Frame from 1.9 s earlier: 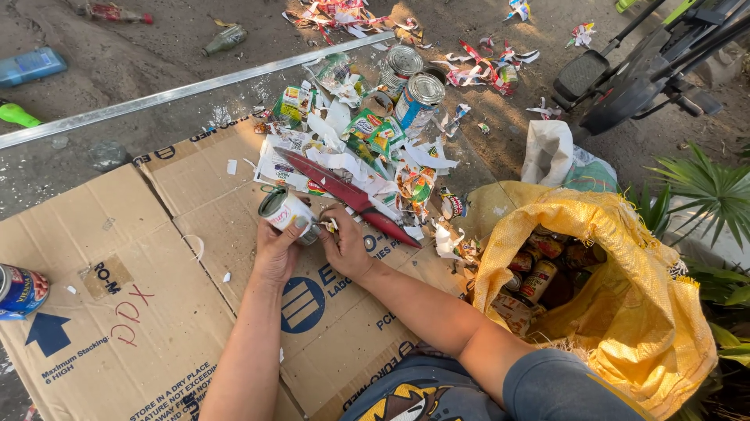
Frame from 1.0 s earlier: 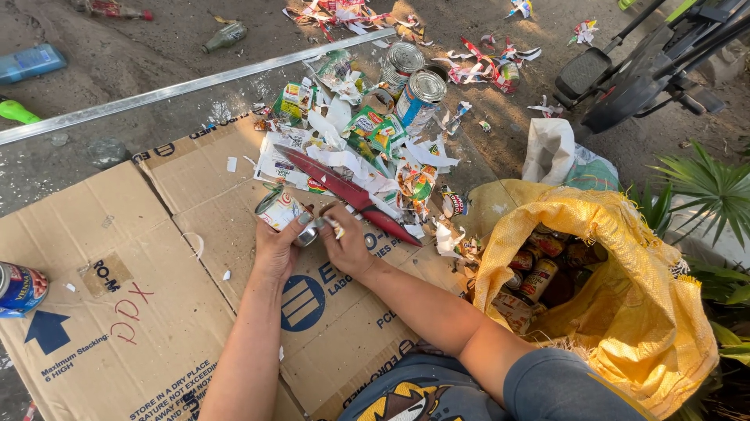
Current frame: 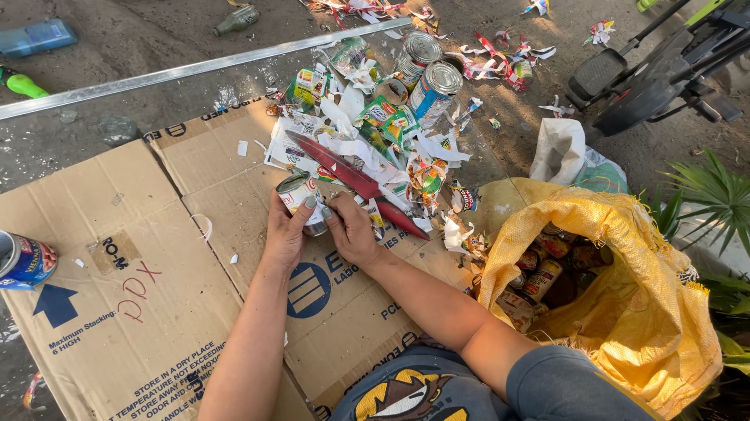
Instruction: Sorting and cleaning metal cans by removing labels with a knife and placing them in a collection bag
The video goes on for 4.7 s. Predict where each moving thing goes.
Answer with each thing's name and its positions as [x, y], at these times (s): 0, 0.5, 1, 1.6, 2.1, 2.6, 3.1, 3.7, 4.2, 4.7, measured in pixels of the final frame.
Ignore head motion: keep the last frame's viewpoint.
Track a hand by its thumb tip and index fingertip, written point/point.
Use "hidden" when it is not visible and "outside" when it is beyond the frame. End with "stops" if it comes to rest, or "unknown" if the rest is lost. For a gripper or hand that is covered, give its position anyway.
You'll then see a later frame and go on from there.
small tin can: [302, 202] [302, 202] [306, 199] [321, 193] [319, 197] [317, 207] [315, 213] [309, 203] [314, 209] [315, 208]
white and yellow paper label piece: hidden hidden hidden [353, 190] [345, 188] [348, 199] [346, 212] [345, 210] [346, 203] [350, 201]
left hand: [315, 198]/[299, 185] [311, 198]/[300, 189] [307, 197]/[305, 182] [317, 232]/[312, 166] [322, 227]/[315, 180] [334, 224]/[321, 189] [297, 209]/[306, 190] [303, 225]/[306, 166] [313, 202]/[311, 188] [313, 212]/[306, 179]
right hand: [325, 206]/[326, 212] [321, 218]/[331, 213] [328, 211]/[337, 206] [346, 197]/[357, 171] [360, 197]/[361, 170] [345, 201]/[341, 196] [342, 216]/[356, 186] [339, 207]/[335, 196] [345, 200]/[336, 186] [347, 199]/[335, 193]

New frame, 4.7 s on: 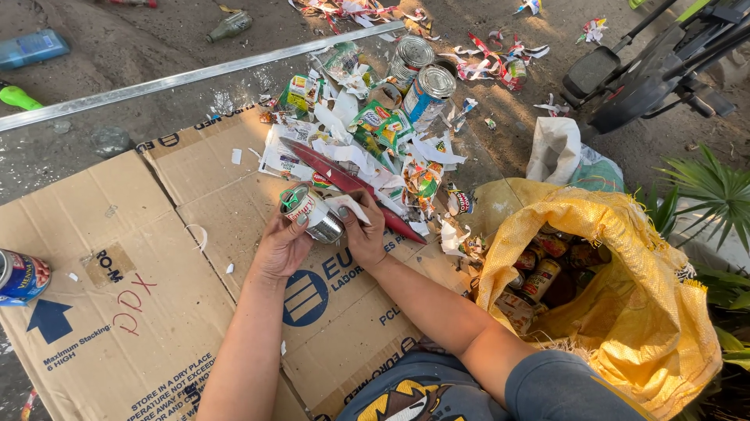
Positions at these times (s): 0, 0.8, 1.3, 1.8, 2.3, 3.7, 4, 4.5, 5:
white and yellow paper label piece: [347, 207] [337, 227] [335, 223] [328, 231] [340, 221] [339, 232] [339, 225] [337, 221] [337, 243]
left hand: [310, 218]/[303, 185] [320, 218]/[310, 195] [316, 217]/[306, 189] [319, 218]/[310, 197] [327, 224]/[315, 196] [316, 208]/[312, 197] [305, 198]/[312, 192] [306, 204]/[304, 187] [321, 210]/[307, 192]
right hand: [343, 205]/[332, 199] [326, 217]/[328, 196] [329, 212]/[329, 194] [326, 222]/[329, 195] [330, 216]/[333, 201] [327, 216]/[333, 206] [327, 222]/[335, 202] [324, 221]/[331, 191] [326, 215]/[324, 208]

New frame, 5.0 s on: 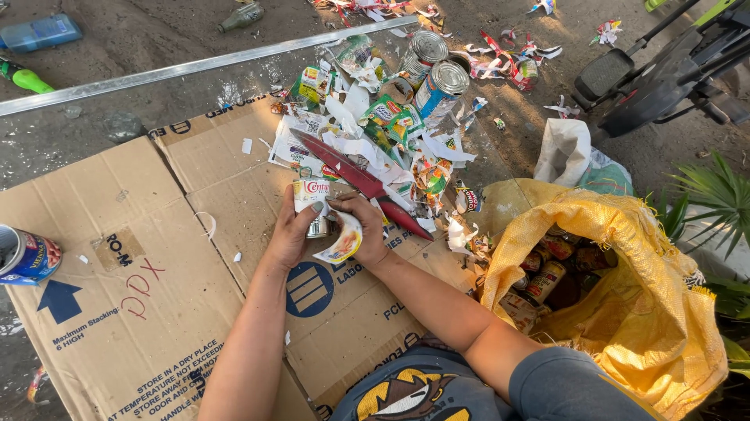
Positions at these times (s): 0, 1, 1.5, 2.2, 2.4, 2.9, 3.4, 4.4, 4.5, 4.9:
white and yellow paper label piece: [342, 240] [340, 229] [339, 235] [340, 222] [334, 215] [334, 227] [338, 225] [353, 226] [350, 231] [355, 234]
left hand: [327, 206]/[314, 187] [327, 204]/[314, 188] [328, 203]/[312, 187] [324, 201]/[316, 185] [313, 203]/[303, 183] [313, 203]/[319, 183] [330, 203]/[322, 187] [326, 200]/[323, 187] [323, 198]/[321, 184] [315, 193]/[322, 185]
right hand: [332, 211]/[330, 204] [332, 214]/[348, 208] [334, 207]/[344, 213] [333, 213]/[345, 199] [330, 214]/[340, 194] [339, 203]/[340, 202] [342, 199]/[345, 202] [334, 211]/[347, 206] stops

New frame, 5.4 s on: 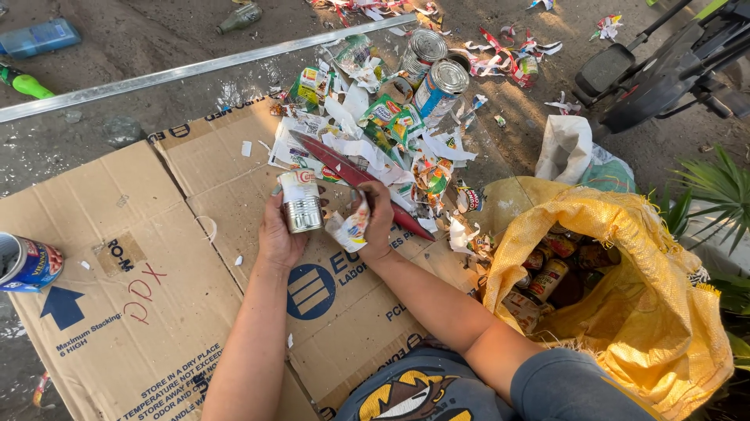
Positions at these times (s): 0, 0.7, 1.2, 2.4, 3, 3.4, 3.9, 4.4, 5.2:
small tin can: [301, 201] [295, 200] [320, 202] [294, 203] [300, 211] [303, 213] [311, 212] stops
white and yellow paper label piece: [349, 227] [338, 233] [338, 228] [367, 190] [331, 158] stops
left hand: [278, 189]/[300, 182] [275, 190]/[290, 179] [324, 203]/[309, 172] [293, 198]/[287, 177] [299, 203]/[292, 182] [312, 200]/[296, 176] [314, 202]/[297, 183] [322, 208]/[292, 180] [303, 192]/[305, 180]
right hand: [357, 190]/[362, 184] [348, 210]/[341, 183] [334, 207]/[336, 179] [361, 208]/[370, 184] [328, 202]/[318, 193] [321, 210]/[320, 191] [330, 203]/[330, 196] [315, 222]/[328, 195] [336, 202]/[332, 197]

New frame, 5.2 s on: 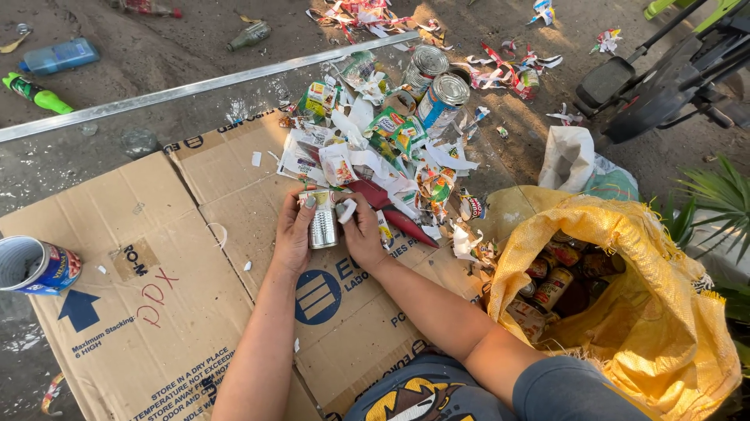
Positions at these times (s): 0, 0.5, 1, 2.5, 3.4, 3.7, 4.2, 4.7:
left hand: [311, 197]/[313, 186] [327, 205]/[317, 181] [311, 198]/[318, 192] [311, 197]/[320, 178] [326, 208]/[317, 177] [322, 205]/[316, 177] [333, 211]/[323, 179] [321, 204]/[322, 179]
right hand: [343, 207]/[339, 202] [347, 205]/[342, 209] [344, 206]/[342, 206] [354, 203]/[352, 201] [345, 205]/[347, 206] [351, 209]/[351, 204] [352, 208]/[353, 202] [361, 200]/[358, 201]

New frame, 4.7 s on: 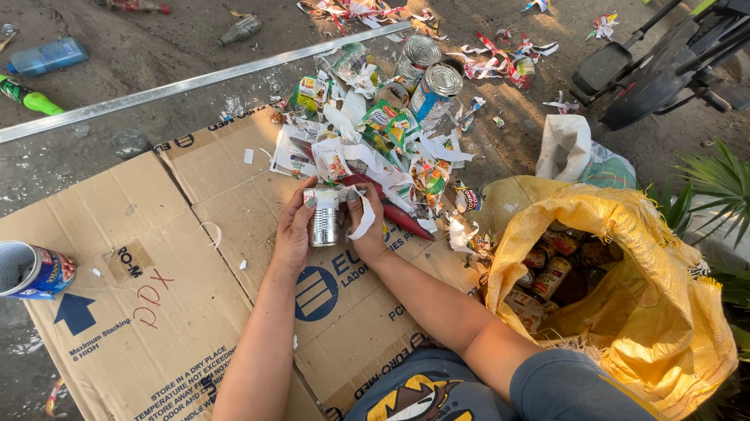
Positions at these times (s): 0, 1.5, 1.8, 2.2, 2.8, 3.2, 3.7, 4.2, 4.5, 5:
small tin can: [323, 216] [305, 203] [305, 207] [294, 202] [293, 204] [293, 206] [293, 204] [295, 208] [294, 209] [299, 213]
red kitchen knife: [367, 186] [367, 186] [367, 186] [366, 187] [381, 192] [379, 246] [376, 249] [375, 247] [370, 244] [380, 247]
left hand: [313, 200]/[313, 175] [285, 203]/[296, 177] [288, 205]/[287, 178] [281, 197]/[288, 183] [262, 187]/[293, 179] [258, 191]/[285, 186] [262, 193]/[282, 190] [263, 192]/[287, 191] [258, 195]/[286, 193] [268, 198]/[286, 194]
right hand: [354, 194]/[350, 195] [401, 156]/[380, 148] [362, 167]/[364, 164] [394, 217]/[394, 198] [423, 220]/[409, 197] [422, 291]/[403, 266] [420, 296]/[399, 269] [419, 294]/[397, 267] [410, 293]/[390, 265] [425, 296]/[406, 270]

